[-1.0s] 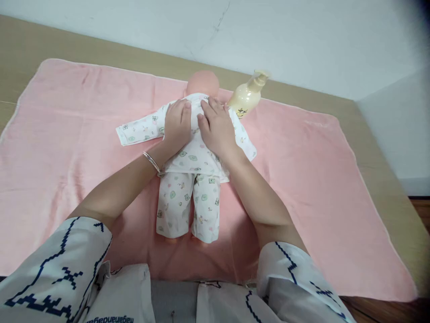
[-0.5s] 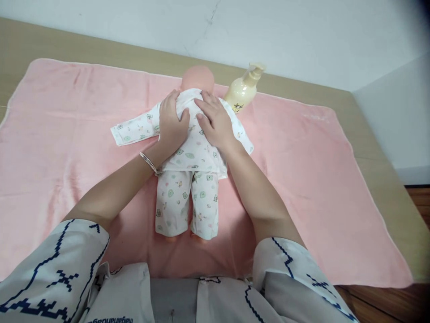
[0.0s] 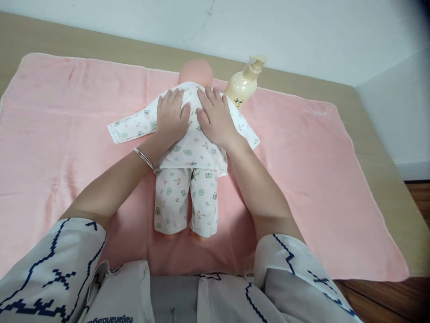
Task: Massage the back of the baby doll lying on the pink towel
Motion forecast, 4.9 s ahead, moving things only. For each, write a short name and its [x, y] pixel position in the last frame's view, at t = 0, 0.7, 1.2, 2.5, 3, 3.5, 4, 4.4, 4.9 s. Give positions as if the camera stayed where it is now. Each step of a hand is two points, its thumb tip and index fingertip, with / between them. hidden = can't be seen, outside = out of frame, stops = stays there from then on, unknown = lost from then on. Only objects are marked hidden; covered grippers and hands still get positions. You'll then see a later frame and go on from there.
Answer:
left hand: [193, 102]/[187, 92] [193, 104]/[191, 100] [194, 103]/[191, 93] [197, 107]/[195, 104] [193, 105]/[191, 96] [192, 107]/[187, 89] [190, 106]/[191, 102] [192, 106]/[194, 98] [190, 105]/[186, 94]
right hand: [197, 106]/[198, 91] [193, 108]/[193, 97] [192, 107]/[193, 93] [192, 108]/[192, 99] [193, 106]/[198, 92] [194, 108]/[198, 92] [194, 110]/[195, 101] [193, 110]/[195, 98] [193, 108]/[197, 92]

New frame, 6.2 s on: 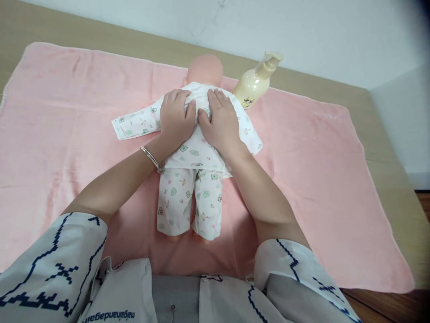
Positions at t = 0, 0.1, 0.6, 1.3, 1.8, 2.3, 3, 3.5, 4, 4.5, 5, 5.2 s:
left hand: [197, 98]/[194, 96] [199, 98]/[195, 94] [196, 100]/[196, 107] [199, 105]/[197, 102] [199, 106]/[196, 96] [198, 107]/[195, 97] [199, 107]/[198, 103] [196, 109]/[198, 96] [196, 109]/[198, 103] [199, 107]/[197, 94] [193, 107]/[193, 104] [193, 107]/[194, 101]
right hand: [199, 108]/[206, 91] [198, 108]/[206, 91] [199, 108]/[203, 95] [202, 105]/[208, 106] [201, 102]/[207, 100] [203, 103]/[209, 107] [204, 99]/[209, 106] [203, 101]/[208, 101] [202, 109]/[210, 108] [201, 103]/[207, 96] [200, 101]/[210, 105] [201, 102]/[209, 102]

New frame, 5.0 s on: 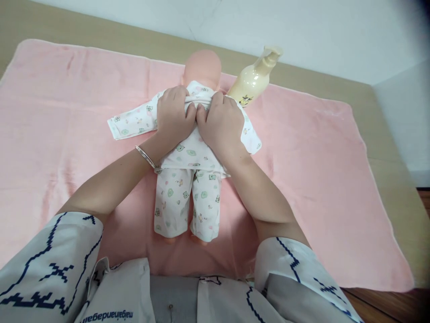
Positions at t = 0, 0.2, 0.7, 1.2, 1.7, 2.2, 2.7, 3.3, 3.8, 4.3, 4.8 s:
left hand: [190, 105]/[189, 102] [190, 105]/[191, 99] [191, 106]/[196, 96] [191, 106]/[195, 91] [190, 107]/[194, 99] [191, 106]/[193, 98] [191, 106]/[194, 92] [190, 106]/[196, 91] [191, 110]/[195, 107] [194, 103]/[196, 90] [191, 105]/[193, 99]
right hand: [196, 99]/[207, 104] [197, 100]/[206, 100] [198, 102]/[204, 96] [197, 101]/[203, 90] [198, 105]/[200, 104] [199, 103]/[200, 105] [199, 102]/[204, 90] [196, 106]/[199, 88] [194, 110]/[195, 100] [196, 106]/[203, 89] [196, 108]/[201, 100]

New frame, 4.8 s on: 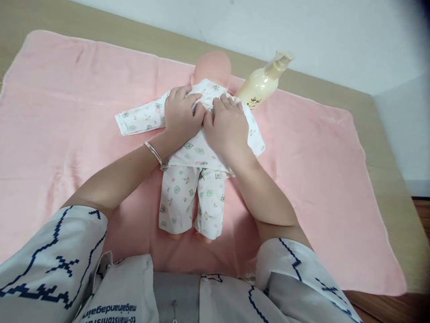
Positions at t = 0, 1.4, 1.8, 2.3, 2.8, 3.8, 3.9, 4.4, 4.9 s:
left hand: [200, 104]/[202, 98] [206, 102]/[203, 95] [202, 103]/[199, 98] [206, 103]/[204, 91] [199, 102]/[204, 89] [201, 100]/[202, 87] [214, 81]/[220, 69] [257, 6]/[273, 32] [238, 49]/[260, 63]
right hand: [206, 107]/[211, 100] [206, 102]/[212, 95] [208, 100]/[216, 96] [207, 102]/[210, 89] [207, 105]/[205, 88] [209, 106]/[202, 95] [244, 87]/[244, 55] [258, 81]/[275, 37] [260, 78]/[265, 50]

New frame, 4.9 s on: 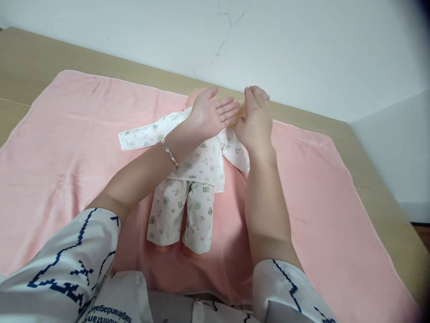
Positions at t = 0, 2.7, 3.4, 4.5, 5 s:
left hand: [216, 89]/[236, 98] [176, 95]/[218, 110] [187, 113]/[192, 119] [185, 120]/[190, 120] [193, 123]/[195, 115]
right hand: [236, 109]/[238, 90] [166, 200]/[164, 132] [194, 130]/[192, 117] [202, 125]/[210, 116] [202, 127]/[204, 114]

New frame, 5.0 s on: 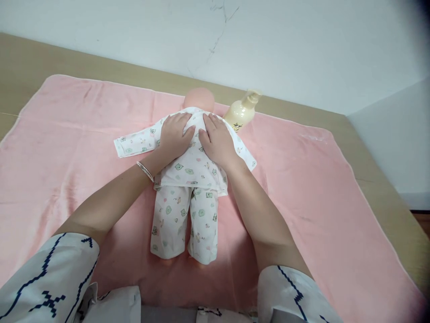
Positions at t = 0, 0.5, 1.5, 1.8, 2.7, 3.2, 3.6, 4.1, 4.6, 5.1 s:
left hand: [192, 126]/[194, 117] [190, 126]/[192, 120] [192, 126]/[189, 128] [195, 123]/[192, 119] [193, 126]/[193, 126] [194, 125]/[193, 119] [194, 123]/[191, 126] [196, 126]/[193, 124] [194, 124]/[192, 118] [197, 126]/[195, 118]
right hand: [201, 130]/[203, 115] [200, 133]/[201, 117] [202, 133]/[199, 127] [201, 132]/[201, 115] [200, 133]/[202, 123] [198, 133]/[202, 118] [197, 135]/[199, 123] [198, 134]/[198, 121] [198, 131]/[198, 117] [198, 128]/[200, 117]

